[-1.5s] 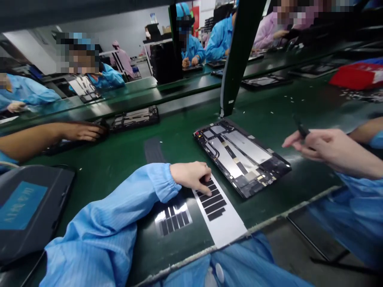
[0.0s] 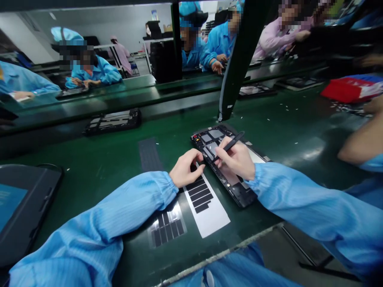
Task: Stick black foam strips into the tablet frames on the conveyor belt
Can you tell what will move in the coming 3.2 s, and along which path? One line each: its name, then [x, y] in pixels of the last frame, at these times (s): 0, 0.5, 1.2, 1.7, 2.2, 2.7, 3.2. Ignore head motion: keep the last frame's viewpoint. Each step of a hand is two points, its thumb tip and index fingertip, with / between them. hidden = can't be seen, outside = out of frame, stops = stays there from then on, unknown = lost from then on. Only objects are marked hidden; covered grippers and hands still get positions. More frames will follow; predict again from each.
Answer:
black tweezers: [229, 146] [227, 152] [184, 200] [177, 194] [223, 149] [209, 136] [213, 136]
black foam strip: hidden hidden [167, 222] [164, 217] [195, 187] hidden hidden
left hand: [204, 167]/[201, 163] [199, 172]/[206, 166] [170, 202]/[170, 195] [161, 208]/[166, 200] [170, 204]/[169, 197] [200, 174]/[201, 168] [203, 178]/[204, 178]
right hand: [216, 147]/[223, 153] [213, 157]/[217, 162] [170, 215]/[173, 215] [164, 205]/[165, 206] [201, 161]/[202, 162] [203, 143]/[208, 150] [206, 141]/[212, 148]

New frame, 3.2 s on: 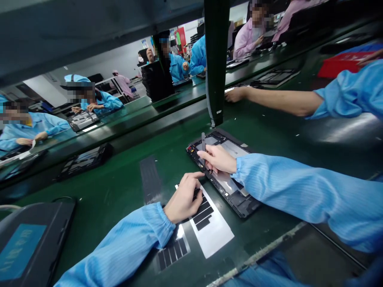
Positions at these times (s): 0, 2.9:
open black tablet frame: [227, 171] [129, 144]
left hand: [200, 192]/[200, 192] [128, 142]/[130, 142]
right hand: [198, 153]/[205, 159] [217, 129]/[224, 138]

